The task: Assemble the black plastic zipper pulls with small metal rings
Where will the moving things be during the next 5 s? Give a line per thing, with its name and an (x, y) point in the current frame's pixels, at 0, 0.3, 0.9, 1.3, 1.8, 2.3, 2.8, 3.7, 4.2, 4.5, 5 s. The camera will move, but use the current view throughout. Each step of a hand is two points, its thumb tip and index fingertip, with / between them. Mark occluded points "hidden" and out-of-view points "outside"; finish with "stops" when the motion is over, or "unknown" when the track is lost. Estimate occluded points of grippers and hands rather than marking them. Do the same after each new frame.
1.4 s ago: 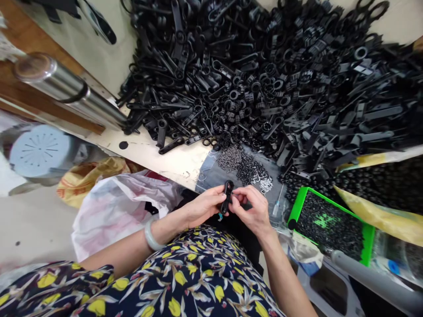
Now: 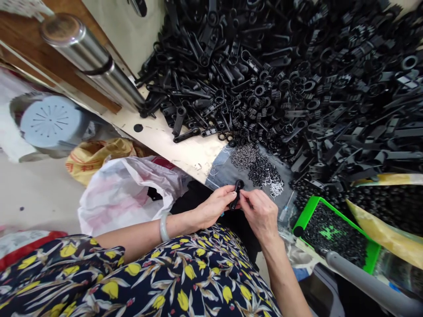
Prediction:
thin metal needle tool: (287, 207) (287, 207) (287, 207) (287, 207) (287, 207) (287, 207) (287, 207) (287, 207) (287, 207) (289, 205) (255, 205)
right hand: (242, 195)/(240, 197) (242, 193)/(242, 198) (243, 196)/(238, 197) (241, 204)/(234, 200) (241, 191)/(242, 193) (242, 194)/(241, 196) (239, 195)/(238, 194) (242, 192)/(239, 191) (306, 206)/(304, 204) (292, 205)/(290, 201) (257, 208)/(248, 206)

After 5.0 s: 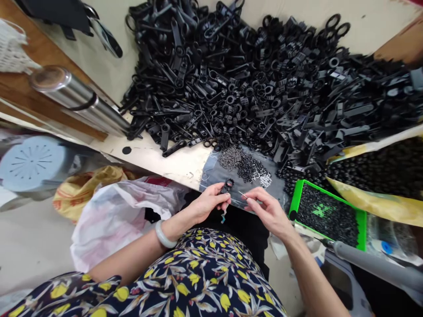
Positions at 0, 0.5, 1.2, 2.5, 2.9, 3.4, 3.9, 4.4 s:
thin metal needle tool: (247, 197) (240, 192) stops
right hand: (248, 199)/(241, 200) (239, 193)/(232, 190) (239, 191)/(233, 192) (242, 193)/(233, 191) (241, 193)/(233, 191) (241, 193)/(234, 192) stops

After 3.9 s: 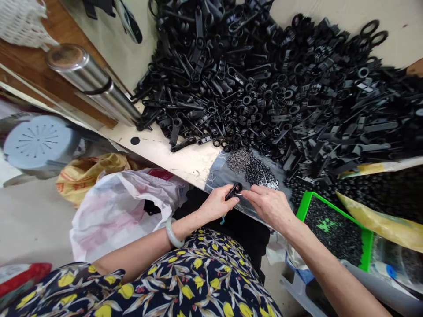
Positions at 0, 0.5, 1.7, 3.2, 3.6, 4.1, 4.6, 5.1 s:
black plastic pull with ring end: (233, 192) (233, 193) (234, 192) (223, 182) (237, 195) (231, 199) (231, 197) (232, 196)
thin metal needle tool: (245, 195) (247, 197) (247, 194) (257, 191) (288, 199) stops
left hand: (238, 199)/(240, 196) (238, 196)/(240, 197) (237, 196)/(240, 196) (235, 182)/(231, 178) (247, 200)/(245, 191) (240, 206)/(238, 202) (240, 204)/(239, 200) (244, 205)/(241, 199)
right hand: (248, 196)/(244, 197) (249, 197)/(242, 197) (252, 195)/(245, 193) (264, 200)/(257, 188) (247, 192)/(248, 177) (238, 198)/(231, 184) (238, 197)/(234, 182) (239, 197)/(232, 174)

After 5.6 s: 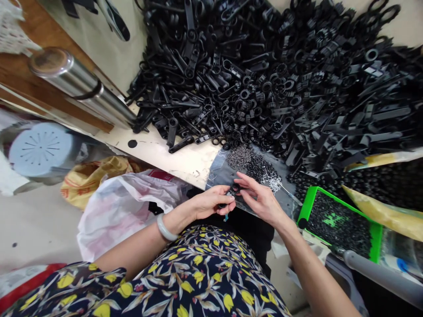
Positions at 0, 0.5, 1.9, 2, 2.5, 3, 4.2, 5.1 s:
black plastic pull with ring end: (231, 194) (229, 194) (231, 173) (225, 171) (211, 168) (224, 176) (232, 179) (234, 177)
left hand: (240, 199)/(238, 197) (240, 202)/(236, 198) (227, 175)/(228, 175) (227, 173)/(225, 176) (231, 169)/(224, 172) (244, 177)/(235, 181) (251, 183)/(242, 186) (252, 179)/(244, 186)
right hand: (243, 192)/(237, 174) (237, 193)/(230, 189) (236, 175)/(235, 178) (237, 174)/(235, 177) (236, 175)/(232, 176) (246, 182)/(241, 181) (252, 184)/(246, 185) (252, 188)/(248, 181)

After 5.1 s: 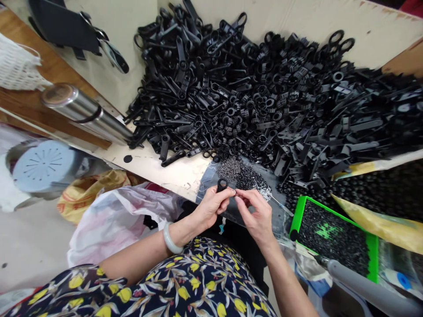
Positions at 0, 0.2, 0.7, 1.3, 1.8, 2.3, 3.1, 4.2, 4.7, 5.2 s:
black plastic pull with ring end: (221, 188) (223, 190) (225, 199) (224, 204) (221, 205) (220, 203) (217, 202) (223, 182) (232, 197) (233, 196)
short black plastic lever piece: hidden hidden hidden hidden hidden hidden hidden (274, 180) (237, 199) (236, 204)
left hand: (237, 190)/(231, 197) (238, 192)/(233, 201) (232, 194)/(238, 195) (227, 198)/(230, 207) (226, 197)/(232, 202) (221, 194)/(225, 208) (221, 195)/(221, 203) (234, 181)/(231, 175) (234, 187)/(244, 187) (243, 196)/(244, 194)
right hand: (238, 199)/(235, 192) (241, 200)/(237, 193) (246, 200)/(243, 195) (231, 204)/(226, 199) (228, 204)/(224, 201) (226, 200)/(225, 200) (221, 202)/(219, 200) (272, 189)/(276, 179) (240, 210)/(239, 195) (237, 209)/(235, 197)

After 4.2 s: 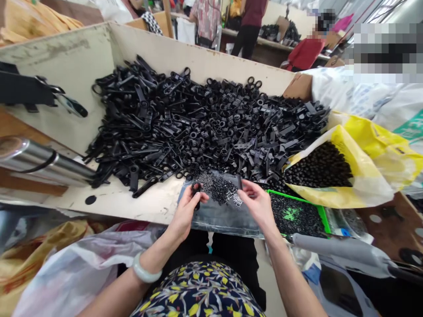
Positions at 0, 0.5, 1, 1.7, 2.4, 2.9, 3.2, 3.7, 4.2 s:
black plastic pull with ring end: (196, 195) (207, 206) (207, 204) (197, 208) (210, 204) (199, 208) (198, 207) (209, 208) (206, 212)
short black plastic lever piece: (239, 182) (211, 206) (211, 211) (201, 212) hidden hidden hidden hidden hidden
left hand: (205, 191)/(203, 187) (206, 197)/(216, 194) (214, 202)/(216, 200) (201, 204)/(208, 199) (196, 186)/(198, 185) (209, 173)/(211, 166) (210, 173)/(210, 170) (212, 205)/(216, 200) (212, 211)/(215, 203)
right hand: (239, 190)/(241, 181) (215, 216)/(212, 203) (213, 216)/(209, 205) (198, 217)/(196, 218) (214, 214)/(207, 206) (211, 213)/(204, 200) (211, 213)/(204, 202) (219, 216)/(215, 206) (228, 201)/(227, 202)

